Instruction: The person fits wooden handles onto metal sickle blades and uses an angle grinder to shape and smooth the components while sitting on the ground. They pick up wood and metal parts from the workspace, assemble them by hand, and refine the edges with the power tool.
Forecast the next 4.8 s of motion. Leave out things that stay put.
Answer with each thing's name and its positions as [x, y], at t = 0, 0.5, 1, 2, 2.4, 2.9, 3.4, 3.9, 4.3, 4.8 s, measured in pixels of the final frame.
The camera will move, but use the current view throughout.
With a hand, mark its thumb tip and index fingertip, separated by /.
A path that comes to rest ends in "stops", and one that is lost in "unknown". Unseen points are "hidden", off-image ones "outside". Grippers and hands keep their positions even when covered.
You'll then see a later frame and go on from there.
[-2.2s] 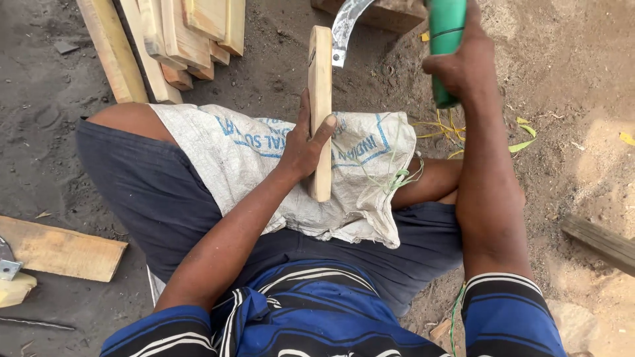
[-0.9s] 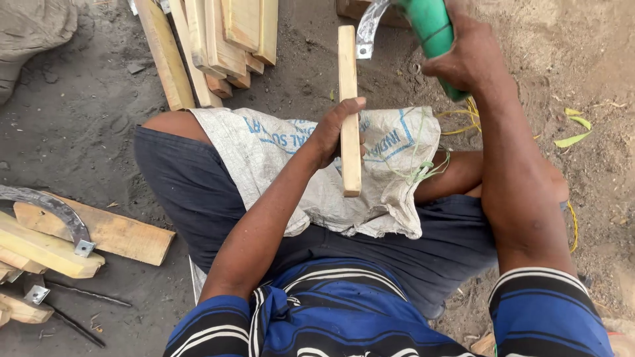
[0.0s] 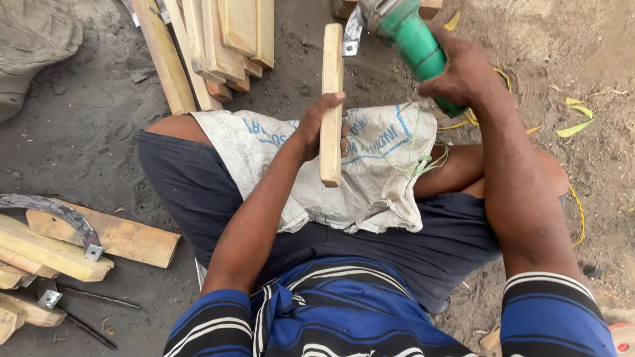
curved sickle blade with wooden handle: [332, 91] [334, 99] [343, 99] [346, 95] [347, 93] [341, 93] [343, 94] [340, 95] [336, 104] [335, 108]
green angle grinder: [417, 45] [426, 28] [421, 21] [409, 24] [414, 27] [402, 24] [406, 9] [395, 5] [437, 22] [434, 16]
left hand: [340, 97]/[345, 114] [350, 120]/[345, 118] [359, 120]/[345, 116] [362, 116]/[347, 112] [363, 113]/[349, 110] [359, 113]/[346, 108] [361, 114]/[343, 111] [356, 115]/[345, 112] stops
right hand: [424, 90]/[425, 22] [419, 75]/[433, 8] [416, 73]/[430, 2] [417, 74]/[428, 16] [420, 82]/[429, 22] [412, 71]/[425, 18] [410, 57]/[426, 15] [401, 54]/[421, 16] [423, 68]/[449, 34] [419, 67]/[442, 15]

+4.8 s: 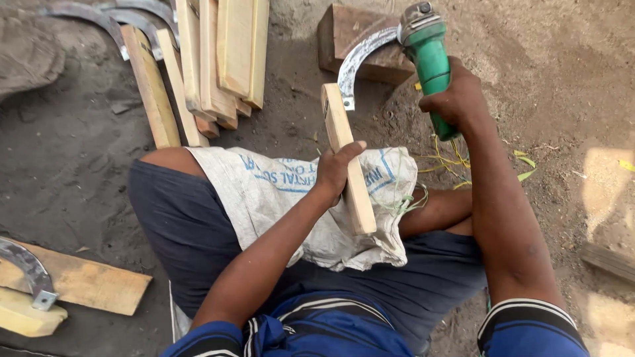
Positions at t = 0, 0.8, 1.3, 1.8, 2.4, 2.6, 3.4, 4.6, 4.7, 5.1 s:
curved sickle blade with wooden handle: [343, 142] [343, 150] [333, 150] [325, 148] [325, 153] [326, 156] [328, 158] [325, 160] [323, 160] [326, 166]
green angle grinder: [433, 65] [405, 87] [390, 97] [392, 100] [392, 110] [390, 108] [390, 91] [416, 83] [387, 90] [420, 89]
left hand: [360, 147]/[359, 154] [356, 146]/[361, 152] [343, 145]/[352, 151] [337, 143]/[339, 155] [336, 148]/[338, 164] [336, 149]/[338, 166] [337, 147]/[342, 164] [347, 179]/[321, 169] stops
right hand: [420, 108]/[438, 65] [400, 119]/[412, 76] [393, 128]/[402, 82] [397, 132]/[397, 88] [405, 145]/[397, 99] [404, 149]/[398, 102] [389, 132]/[400, 88] [404, 117]/[420, 75] [387, 124]/[401, 78] [406, 119]/[425, 80]

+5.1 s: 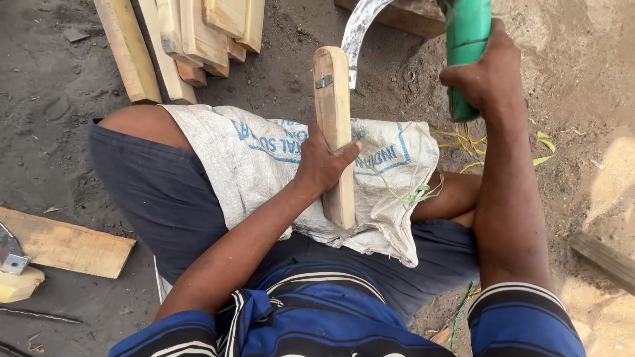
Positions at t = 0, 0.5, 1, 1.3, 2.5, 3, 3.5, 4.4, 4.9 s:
green angle grinder: [467, 35] [446, 43] [424, 36] [409, 43] hidden [427, 80] [422, 77] [412, 70] [425, 63]
left hand: [360, 145]/[328, 124] [352, 143]/[331, 129] [348, 142]/[332, 130] [349, 140]/[335, 129] [348, 130]/[342, 131] [348, 122]/[352, 126] [348, 113]/[347, 125] [343, 108]/[348, 129] [346, 115]/[352, 133]
right hand: [441, 73]/[476, 21] [426, 81]/[461, 28] [410, 76]/[444, 22] [407, 85]/[434, 33] unknown

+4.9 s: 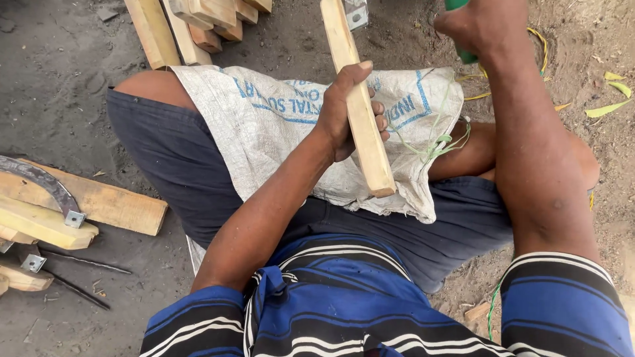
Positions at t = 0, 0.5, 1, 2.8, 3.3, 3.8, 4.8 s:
curved sickle blade with wooden handle: [353, 81] [355, 86] [344, 67] hidden hidden outside outside
green angle grinder: [457, 8] outside outside outside outside outside outside
left hand: [363, 67]/[374, 92] [366, 71]/[373, 93] [335, 29]/[368, 56] unknown
right hand: [435, 32]/outside [443, 24]/outside [492, 3]/outside [450, 32]/outside [487, 23]/outside [531, 7]/outside [481, 36]/outside

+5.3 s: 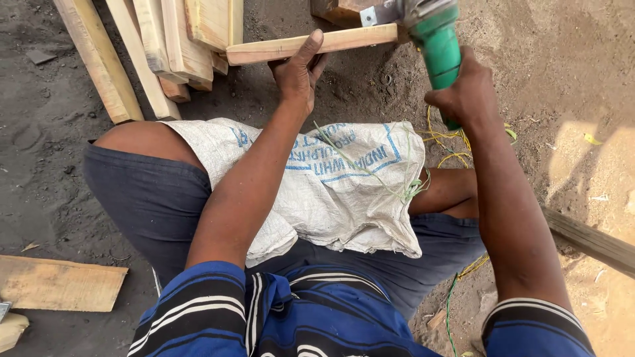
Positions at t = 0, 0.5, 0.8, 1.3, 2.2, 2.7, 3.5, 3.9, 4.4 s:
green angle grinder: [440, 52] [438, 55] [448, 48] [442, 38] [458, 24] [442, 52] [449, 32] [441, 32] [451, 34]
right hand: [431, 95]/[457, 55] [422, 97]/[446, 65] [430, 92]/[459, 52] [431, 83]/[455, 47] [444, 71]/[474, 35] [440, 92]/[464, 56] [435, 76]/[462, 42] [435, 78]/[460, 40] [437, 71]/[467, 36]

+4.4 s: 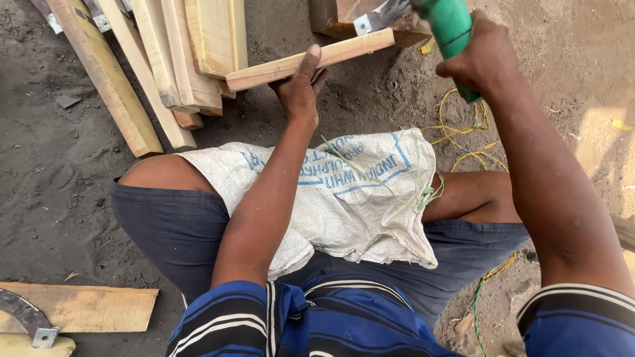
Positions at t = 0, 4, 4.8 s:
curved sickle blade with wooden handle: [321, 57] [268, 41] [261, 41]
green angle grinder: [451, 27] [449, 101] [449, 102]
left hand: [315, 52]/[302, 53] [297, 40]/[287, 42] [288, 38]/[282, 41]
right hand: [440, 66]/[469, 27] [432, 115]/[452, 96] [437, 111]/[454, 96]

